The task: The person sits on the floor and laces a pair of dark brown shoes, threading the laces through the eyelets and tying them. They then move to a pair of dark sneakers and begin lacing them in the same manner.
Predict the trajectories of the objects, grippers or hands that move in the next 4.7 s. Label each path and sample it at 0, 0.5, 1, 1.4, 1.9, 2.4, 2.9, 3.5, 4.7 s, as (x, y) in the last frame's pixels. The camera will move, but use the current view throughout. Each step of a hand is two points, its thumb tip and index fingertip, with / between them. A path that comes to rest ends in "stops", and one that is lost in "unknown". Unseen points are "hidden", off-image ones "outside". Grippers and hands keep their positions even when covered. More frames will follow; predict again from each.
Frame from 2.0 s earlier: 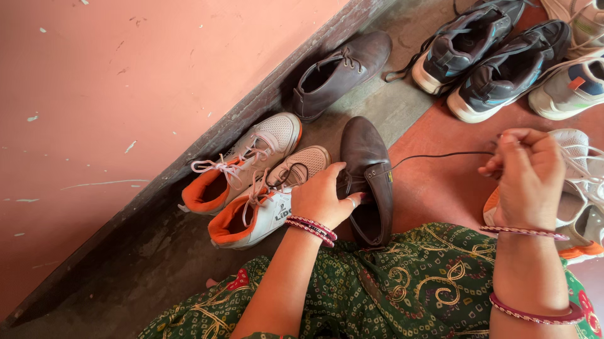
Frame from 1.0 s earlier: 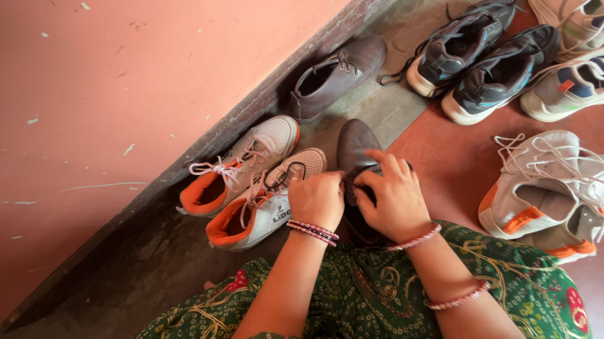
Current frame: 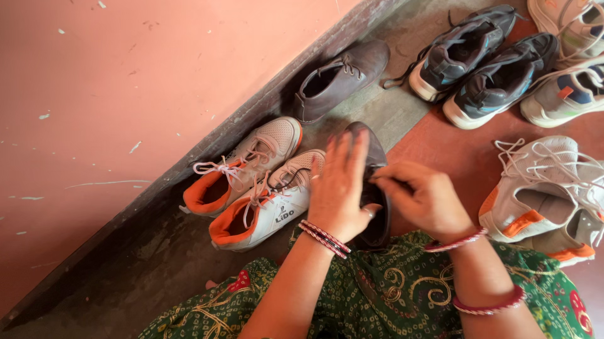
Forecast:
dark brown leather shoe: (370, 183) (362, 180) (363, 181) (362, 179) (365, 179) (367, 178) (366, 178) (368, 179) (356, 172)
dark brown shoelace: (372, 173) (368, 170) (365, 171) (364, 174) (367, 174) (372, 172) (370, 173) (376, 173) (400, 152)
left hand: (371, 206)/(361, 139) (350, 179)/(355, 169) (368, 209)/(348, 141) (361, 185)/(362, 174) (353, 189)/(358, 177) (365, 189)/(370, 181) (366, 182)/(366, 180) (373, 181)/(373, 179) (330, 191)/(323, 163)
right hand: (385, 186)/(381, 176) (394, 181)/(389, 193) (385, 174)/(374, 165) (371, 177)/(379, 169) (383, 184)/(383, 174) (387, 182)/(384, 176) (386, 184)/(383, 176) (390, 177)/(386, 176) (527, 101)/(514, 106)

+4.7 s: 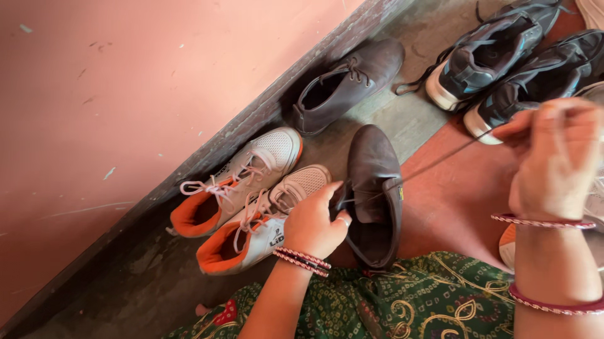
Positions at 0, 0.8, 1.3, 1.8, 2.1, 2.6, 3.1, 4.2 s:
dark brown shoelace: (420, 172) (428, 166) (429, 168) (423, 162) (426, 164) (357, 191) (348, 196) (355, 193)
left hand: (347, 214)/(340, 184) (363, 231)/(365, 202) (382, 243)/(374, 232) (365, 219)/(362, 202) (353, 218)/(347, 180) (339, 211)/(347, 194) (338, 208)/(346, 190) (354, 207)/(353, 186)
right hand: (561, 121)/(547, 126) (590, 113)/(575, 118) (564, 109)/(558, 116) (566, 109)/(562, 114) (598, 98)/(581, 110) (368, 189)/(363, 170) (357, 190)/(364, 167) (361, 192)/(369, 167)

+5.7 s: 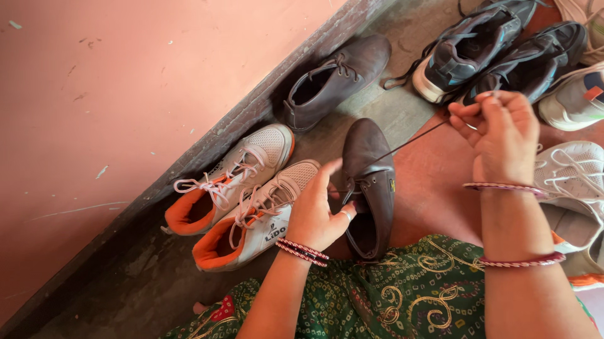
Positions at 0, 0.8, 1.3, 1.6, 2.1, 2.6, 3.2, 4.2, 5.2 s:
dark brown leather shoe: (368, 186) (364, 187) (365, 187) (364, 189) (367, 187) (365, 186) (350, 192) stops
dark brown shoelace: (396, 150) (372, 177) (371, 178) (370, 177) (372, 178) (365, 177) (349, 181) (339, 179) (334, 188)
left hand: (354, 208)/(342, 169) (351, 210)/(358, 185) (356, 212)/(364, 183) (362, 207)/(361, 187) (368, 205)/(367, 184) (362, 195)/(361, 185) (342, 193)/(339, 187) (324, 183)/(315, 177) (331, 210)/(326, 189)
right hand: (493, 98)/(488, 97) (378, 180)/(380, 176) (381, 180)/(380, 173) (378, 181)/(383, 169) (381, 182)/(382, 175) (378, 181)/(378, 174) (373, 169)/(368, 153) (359, 157)/(359, 147) (353, 183)/(350, 173)

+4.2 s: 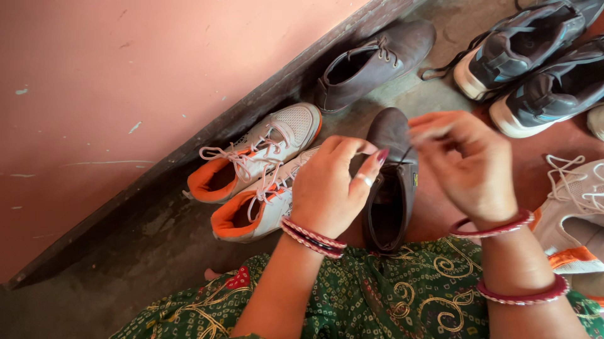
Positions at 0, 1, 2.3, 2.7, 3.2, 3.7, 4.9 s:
dark brown shoelace: (393, 160) (378, 172) (373, 169) (372, 166) (369, 162) (373, 168) (372, 167)
left hand: (377, 162)/(366, 155) (371, 193)/(368, 172) (361, 171)/(367, 172) (366, 170)/(365, 170) (325, 128)/(332, 128) (335, 129)/(338, 125) (368, 171)/(364, 146)
right hand: (418, 140)/(420, 130) (402, 168)/(399, 157) (381, 174)/(393, 145) (381, 171)/(394, 140) (430, 140)/(431, 128) (402, 175)/(403, 165) (381, 179)/(379, 166)

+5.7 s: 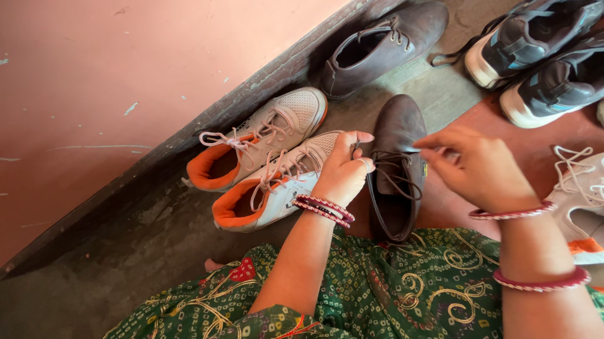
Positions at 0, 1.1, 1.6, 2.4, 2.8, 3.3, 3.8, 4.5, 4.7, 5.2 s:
dark brown shoelace: (392, 165) (405, 153) (389, 160) (410, 151) (375, 160) (341, 154) (405, 162) (388, 161) stops
left hand: (370, 167)/(369, 139) (376, 169)/(378, 143) (378, 170)/(379, 146) (375, 169)/(375, 144) (316, 118)/(324, 105) (164, 109)/(184, 91) (397, 171)/(401, 140) (404, 177)/(401, 177) stops
right hand: (425, 157)/(421, 147) (459, 119)/(455, 106) (409, 159)/(409, 154) (478, 112)/(470, 112) (447, 128)/(439, 119) (426, 154)/(427, 153) (409, 180)/(409, 175) (420, 180)/(411, 174) stops

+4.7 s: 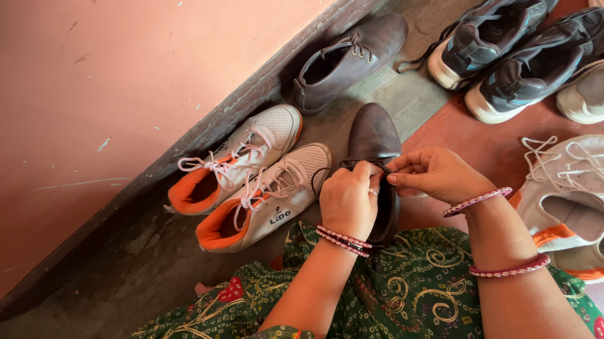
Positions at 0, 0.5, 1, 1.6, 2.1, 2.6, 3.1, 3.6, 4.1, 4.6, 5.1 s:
dark brown leather shoe: (377, 171) (376, 170) (376, 171) (375, 171) (376, 169) (376, 170) (366, 180) (366, 180) (365, 179) (373, 185) (373, 185)
dark brown shoelace: (361, 163) (361, 162) (361, 162) (363, 162) (362, 160) (390, 156) (396, 170) (349, 180) (349, 174) (371, 164) (382, 180)
left hand: (376, 179)/(373, 174) (379, 179)/(377, 177) (384, 174)/(380, 173) (377, 180)/(379, 177) (376, 175)/(375, 172) (356, 165)/(352, 132) (338, 200)/(334, 183) (303, 184)/(313, 193) (299, 140)/(313, 158) (354, 174)/(363, 159) (309, 189)/(317, 166)
right hand: (396, 178)/(388, 173) (398, 178)/(390, 171) (396, 178)/(390, 172) (396, 177)/(388, 171) (397, 168)/(386, 167) (447, 120)/(439, 123) (559, 104)/(542, 118) (373, 198)/(391, 196) (378, 198)/(391, 191) (423, 170)/(431, 182) (472, 161)/(464, 171)

